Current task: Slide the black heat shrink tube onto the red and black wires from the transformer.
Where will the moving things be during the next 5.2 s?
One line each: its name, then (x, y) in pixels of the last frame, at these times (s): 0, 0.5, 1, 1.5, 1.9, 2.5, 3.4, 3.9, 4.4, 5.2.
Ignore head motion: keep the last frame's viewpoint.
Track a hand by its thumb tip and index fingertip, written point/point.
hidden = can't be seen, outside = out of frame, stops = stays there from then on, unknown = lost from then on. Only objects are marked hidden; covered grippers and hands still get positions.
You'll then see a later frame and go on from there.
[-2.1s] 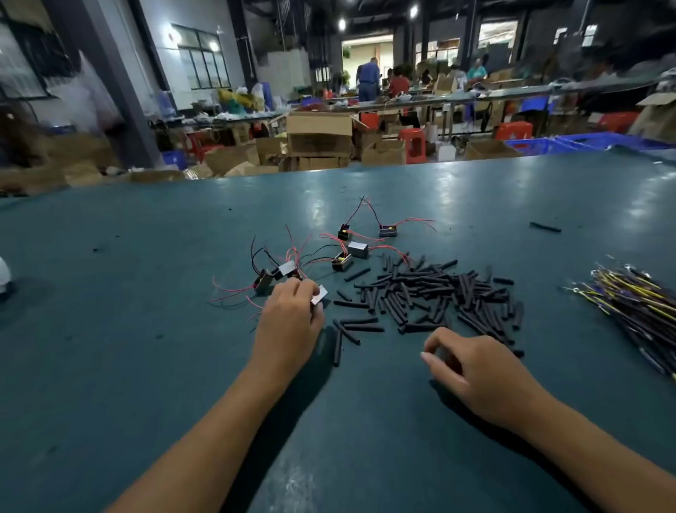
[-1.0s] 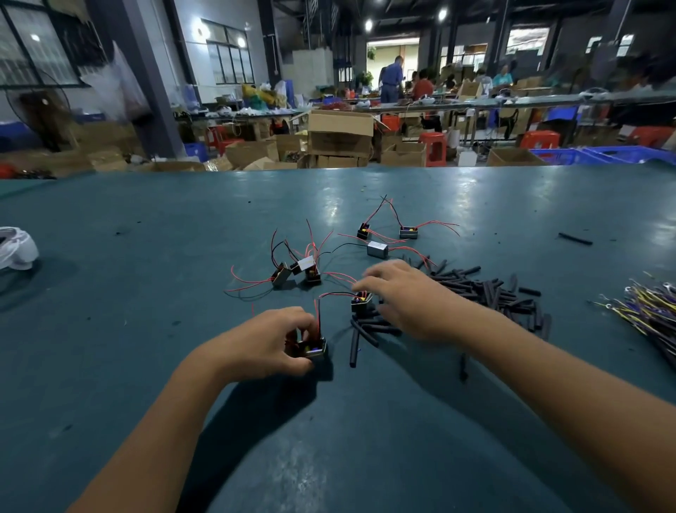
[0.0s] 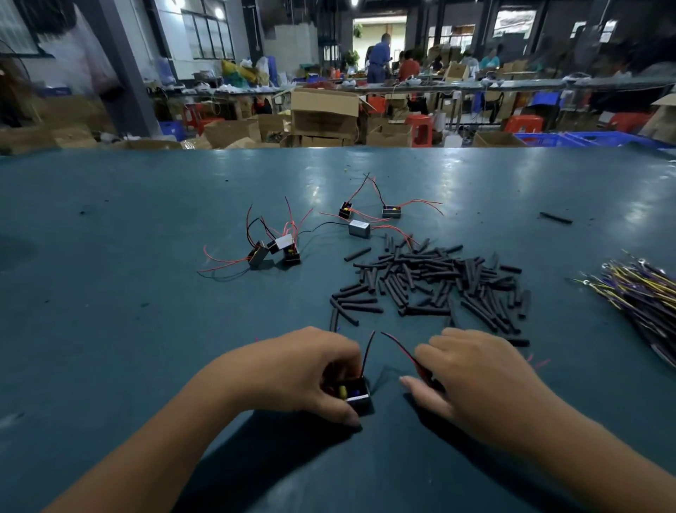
small black transformer with red and black wires: (351, 395) (350, 396) (349, 394) (349, 401) (350, 400) (357, 404) (364, 405) stops
small black transformer with red and black wires: (402, 338) (447, 379) (452, 395) (457, 380) (452, 382) (442, 376) (439, 371) hidden hidden hidden
left hand: (361, 423)/(344, 383) (374, 361)/(369, 353) (375, 357)/(363, 352) (384, 384)/(378, 373) (383, 385)/(377, 378) (394, 383)/(380, 370) (382, 361)/(382, 347) (386, 352)/(377, 376) (378, 362)/(379, 347) (373, 359)/(378, 341)
right hand: (399, 385)/(434, 382) (404, 382)/(435, 363) (445, 412)/(439, 378) (428, 379)/(417, 337) (401, 370)/(404, 370) (388, 368)/(388, 370) (389, 364)/(388, 367) (387, 367)/(385, 367) (393, 365)/(390, 366) (393, 367)/(393, 369)

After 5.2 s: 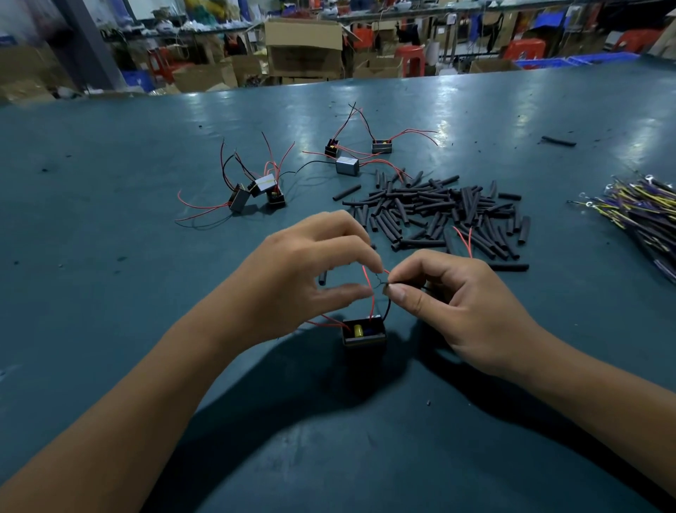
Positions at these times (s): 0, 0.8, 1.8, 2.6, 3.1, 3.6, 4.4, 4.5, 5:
left hand: (368, 286)/(372, 268) (351, 282)/(368, 272) (382, 296)/(366, 290) (380, 282)/(373, 286) (371, 285)/(373, 265) (380, 281)/(371, 287) (381, 284)/(374, 280) (384, 284)/(372, 288) (371, 290)/(373, 268)

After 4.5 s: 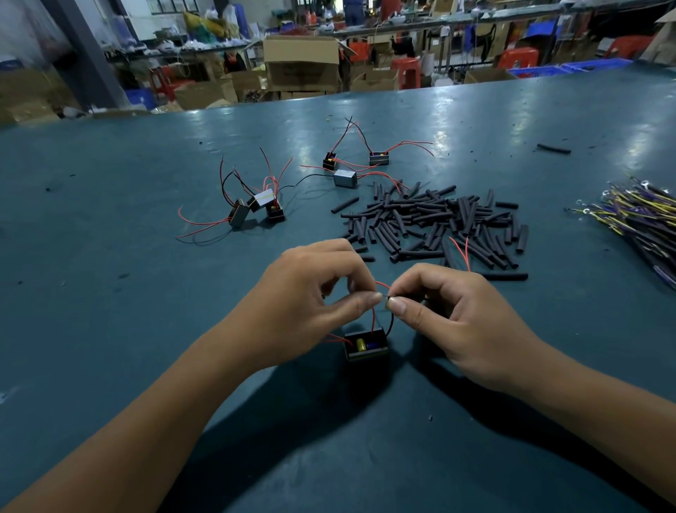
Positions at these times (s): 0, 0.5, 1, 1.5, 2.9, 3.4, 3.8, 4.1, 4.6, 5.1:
small black transformer with red and black wires: hidden hidden hidden (430, 312) (438, 316) (451, 321) (451, 336) (456, 339) (456, 342) (450, 346)
left hand: (378, 297)/(367, 301) (366, 303)/(368, 281) (373, 292)/(363, 295) (365, 315)/(362, 325) (370, 306)/(368, 303) (354, 274)/(351, 286) (377, 296)/(373, 297) (384, 299)/(385, 303) (394, 303)/(381, 291) (391, 307)/(391, 278)
right hand: (390, 303)/(390, 311) (387, 304)/(389, 311) (388, 304)/(388, 310) (383, 312)/(385, 317) (389, 306)/(391, 310) (399, 298)/(397, 309) (399, 283)/(392, 271) (399, 284)/(405, 294) (393, 287)/(398, 296) (390, 296)/(393, 303)

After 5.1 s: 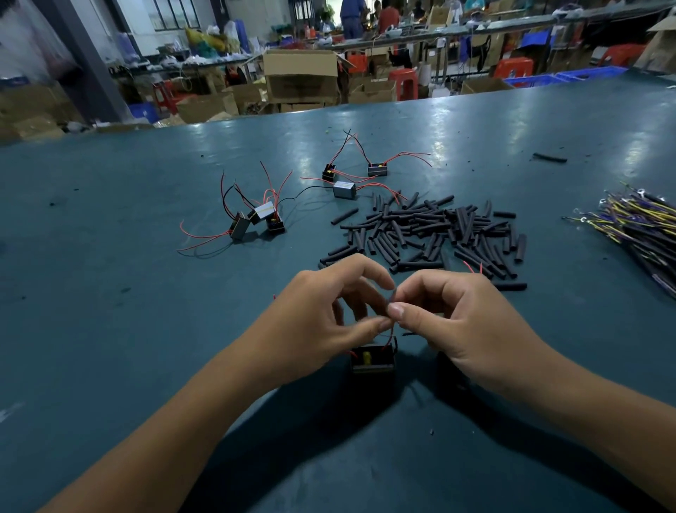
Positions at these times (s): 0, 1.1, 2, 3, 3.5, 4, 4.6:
small black transformer with red and black wires: (448, 360) (437, 326) stops
left hand: (390, 321)/(389, 291) (378, 306)/(374, 326) (377, 314)/(377, 313) (376, 315)/(376, 311) (376, 312)/(374, 309) (376, 315)/(365, 312) (371, 328)/(372, 302)
right hand: (388, 309)/(391, 316) (384, 323)/(388, 328) (388, 321)/(388, 326) (388, 320)/(390, 328) stops

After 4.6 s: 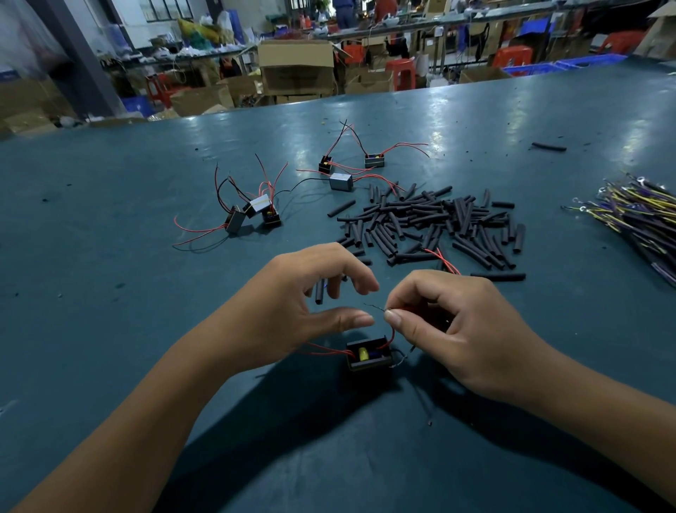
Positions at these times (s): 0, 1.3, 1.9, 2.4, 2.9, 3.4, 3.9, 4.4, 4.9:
small black transformer with red and black wires: (369, 355) (368, 355) (393, 332) (390, 338) (381, 335) (397, 329) (407, 331) (415, 334) (417, 335)
small black transformer with red and black wires: (438, 317) (434, 322) (465, 327) (466, 301) (465, 318) (465, 337) (469, 341) stops
black heat shrink tube: hidden hidden hidden hidden hidden (427, 256) (446, 259) (456, 249) (471, 214)
left hand: (371, 320)/(372, 293) (384, 306)/(369, 317) (389, 350)/(385, 335) (391, 338)/(386, 332) (401, 289)/(403, 298) (392, 283)/(415, 275) (414, 294)/(433, 276) (418, 298)/(443, 269) (420, 306)/(446, 274)
right hand: (387, 314)/(392, 322) (387, 321)/(392, 324) (417, 265)/(402, 266) (413, 305)/(426, 311) (404, 300)/(410, 313) (449, 259)/(460, 262) (456, 266)/(467, 266) (461, 249)/(471, 257) (481, 206)/(483, 202)

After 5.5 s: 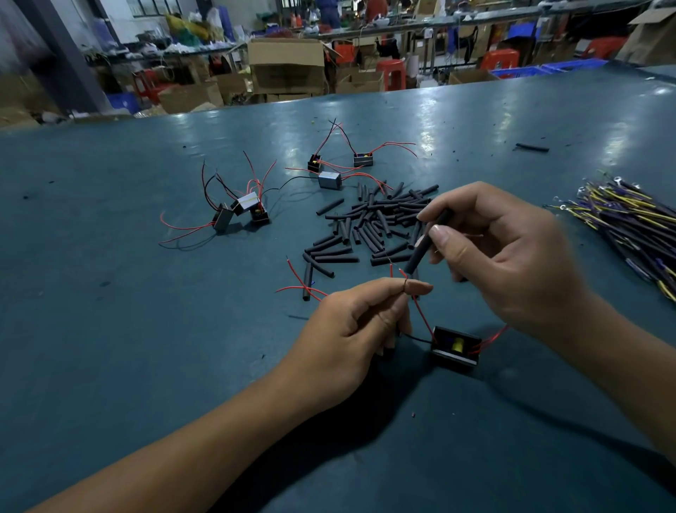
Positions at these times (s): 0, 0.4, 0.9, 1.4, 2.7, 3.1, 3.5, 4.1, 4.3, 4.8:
small black transformer with red and black wires: hidden hidden hidden hidden (395, 337) (386, 334) (376, 331) (384, 333) (386, 336) (387, 338)
small black transformer with red and black wires: (455, 348) (455, 348) (464, 348) (462, 355) (454, 327) (456, 350) (449, 339) (441, 323) (447, 337) (447, 337)
black heat shrink tube: (425, 244) (419, 254) (393, 278) (391, 285) (396, 308) (388, 300) (379, 294) (386, 299) (392, 303) (400, 309)
left hand: (401, 297)/(427, 289) (404, 300)/(427, 285) (409, 315)/(404, 293) (407, 319)/(408, 287) (405, 315)/(400, 313) (400, 305)/(389, 313) (389, 300)/(377, 312) (391, 310)/(386, 317) (397, 313)/(391, 316) (406, 310)/(400, 306)
right hand: (435, 227)/(424, 217) (425, 240)/(411, 225) (394, 274)/(396, 270) (390, 288)/(397, 291) (417, 342)/(428, 344) (416, 341)/(427, 339) (399, 326)/(405, 325) (405, 330)/(415, 330) (403, 300)/(405, 296) (394, 282)/(403, 289)

